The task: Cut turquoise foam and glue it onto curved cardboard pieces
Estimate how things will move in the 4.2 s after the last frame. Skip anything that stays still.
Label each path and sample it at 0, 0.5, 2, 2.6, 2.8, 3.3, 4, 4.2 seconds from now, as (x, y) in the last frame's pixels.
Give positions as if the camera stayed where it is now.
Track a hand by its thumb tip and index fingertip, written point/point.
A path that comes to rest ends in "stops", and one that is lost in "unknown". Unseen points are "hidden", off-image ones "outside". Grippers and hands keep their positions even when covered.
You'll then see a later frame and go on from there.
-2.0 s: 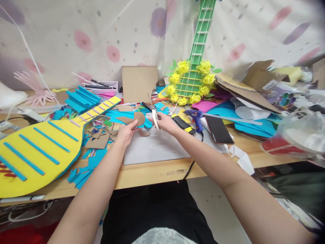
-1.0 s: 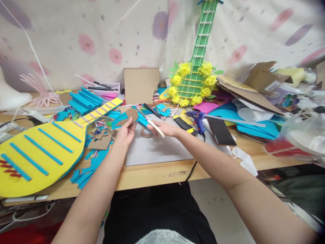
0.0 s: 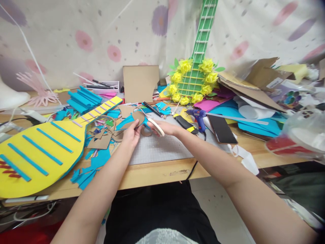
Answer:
white-handled scissors: (151, 121) (153, 121) (157, 122) (158, 121) (159, 122) (161, 116) (161, 104) (157, 112)
curved cardboard piece with turquoise foam: (134, 119) (134, 120) (139, 120) (139, 120) (139, 121) (138, 120) (142, 117) (149, 130)
left hand: (138, 121)/(136, 118) (139, 121)/(136, 119) (142, 121)/(141, 119) (142, 122)/(141, 119) (142, 122)/(141, 120) (142, 121)/(140, 119) (125, 112)/(124, 113) (134, 115)/(133, 116)
right hand: (145, 124)/(152, 130) (147, 125)/(153, 128) (152, 125)/(158, 128) (155, 125)/(160, 128) (156, 127)/(161, 128) (155, 120)/(162, 123) (153, 114)/(158, 112) (157, 124)/(159, 120)

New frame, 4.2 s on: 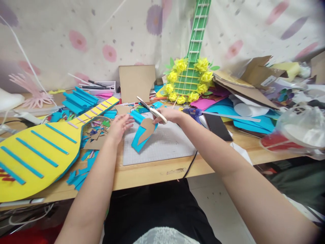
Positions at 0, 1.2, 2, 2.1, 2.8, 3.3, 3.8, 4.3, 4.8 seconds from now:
white-handled scissors: (153, 111) (155, 123) (156, 124) (157, 124) (156, 124) (157, 124) stops
left hand: (130, 115)/(129, 116) (140, 123)/(139, 119) (141, 123)/(139, 120) (141, 123)/(140, 121) (144, 124)/(141, 121) (144, 124)/(141, 122) (144, 126)/(141, 123) (144, 126)/(142, 122) (144, 130)/(142, 123)
right hand: (153, 124)/(155, 120) (151, 127)/(157, 132) (152, 130)/(159, 130) (153, 131)/(160, 130) (152, 129)/(159, 130) (153, 130)/(160, 130) (154, 129)/(159, 129) (152, 130)/(159, 129) (156, 130)/(161, 130)

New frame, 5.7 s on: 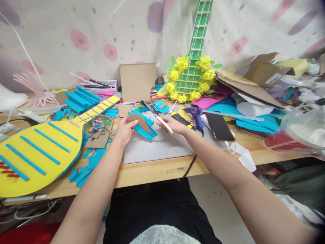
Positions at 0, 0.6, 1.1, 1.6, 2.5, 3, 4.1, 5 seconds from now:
white-handled scissors: (159, 119) (161, 113) (170, 122) (168, 122) (168, 122) (168, 123) (164, 123) (164, 123)
curved cardboard piece with turquoise foam: (142, 125) (142, 123) (136, 121) (138, 123) stops
right hand: (154, 123)/(159, 126) (153, 124)/(159, 117) (168, 129)/(174, 128) (167, 129)/(171, 132) (166, 129)/(171, 131) (168, 130)/(173, 129) (163, 131)/(169, 130) (161, 130)/(169, 128)

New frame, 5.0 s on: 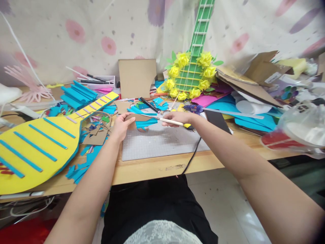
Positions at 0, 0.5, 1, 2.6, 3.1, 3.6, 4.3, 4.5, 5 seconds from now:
white-handled scissors: (164, 120) (161, 120) (161, 119) (161, 118) (160, 119) (160, 118) (158, 119) (159, 119) (165, 112)
right hand: (161, 127)/(168, 125) (157, 127)/(165, 126) (158, 126)/(165, 126) (157, 123)/(165, 129) (156, 125)/(165, 127) (158, 123)/(166, 126) (154, 126)/(163, 125) (155, 125)/(164, 125) (157, 115)/(161, 117)

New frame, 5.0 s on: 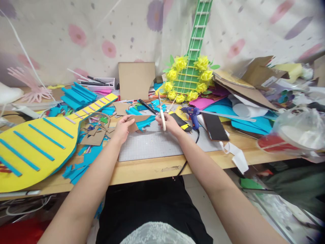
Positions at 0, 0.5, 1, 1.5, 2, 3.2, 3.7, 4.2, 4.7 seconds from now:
white-handled scissors: (162, 114) (162, 114) (163, 116) (158, 120) (155, 122) (161, 114) (161, 118) (150, 126) (149, 126)
curved cardboard piece with turquoise foam: (140, 121) (143, 127) (149, 125) (143, 126) (141, 123) (150, 112) (138, 108) (128, 109) (130, 109)
left hand: (137, 119)/(134, 116) (148, 125)/(147, 122) (152, 118)/(148, 118) (141, 119)/(137, 117) (137, 117)/(134, 116) (149, 122)/(146, 120) (143, 118)/(142, 116) (139, 116)/(138, 115) (140, 117)/(140, 117)
right hand: (154, 117)/(159, 118) (154, 122)/(158, 118) (155, 120)/(159, 119) (153, 125)/(157, 124) (153, 125)/(157, 124) (150, 121)/(157, 118) (154, 119)/(157, 121) (144, 131)/(151, 128) (144, 131)/(150, 128)

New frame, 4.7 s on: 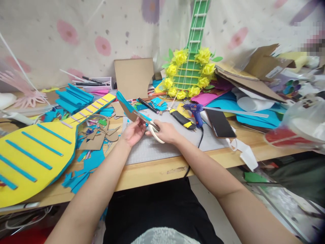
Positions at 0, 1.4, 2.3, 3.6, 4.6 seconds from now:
white-handled scissors: (151, 126) (154, 124) (158, 121) stops
curved cardboard piece with turquoise foam: (129, 109) (130, 110) (143, 111) (146, 110) (148, 112)
left hand: (141, 117)/(140, 117) (139, 116)/(140, 117) (141, 120)/(139, 123) (146, 119)/(143, 123) (146, 120)/(144, 123)
right hand: (145, 133)/(151, 128) (147, 127)/(153, 129) (155, 127)/(165, 131) (154, 128)/(161, 128) (155, 128)/(163, 128)

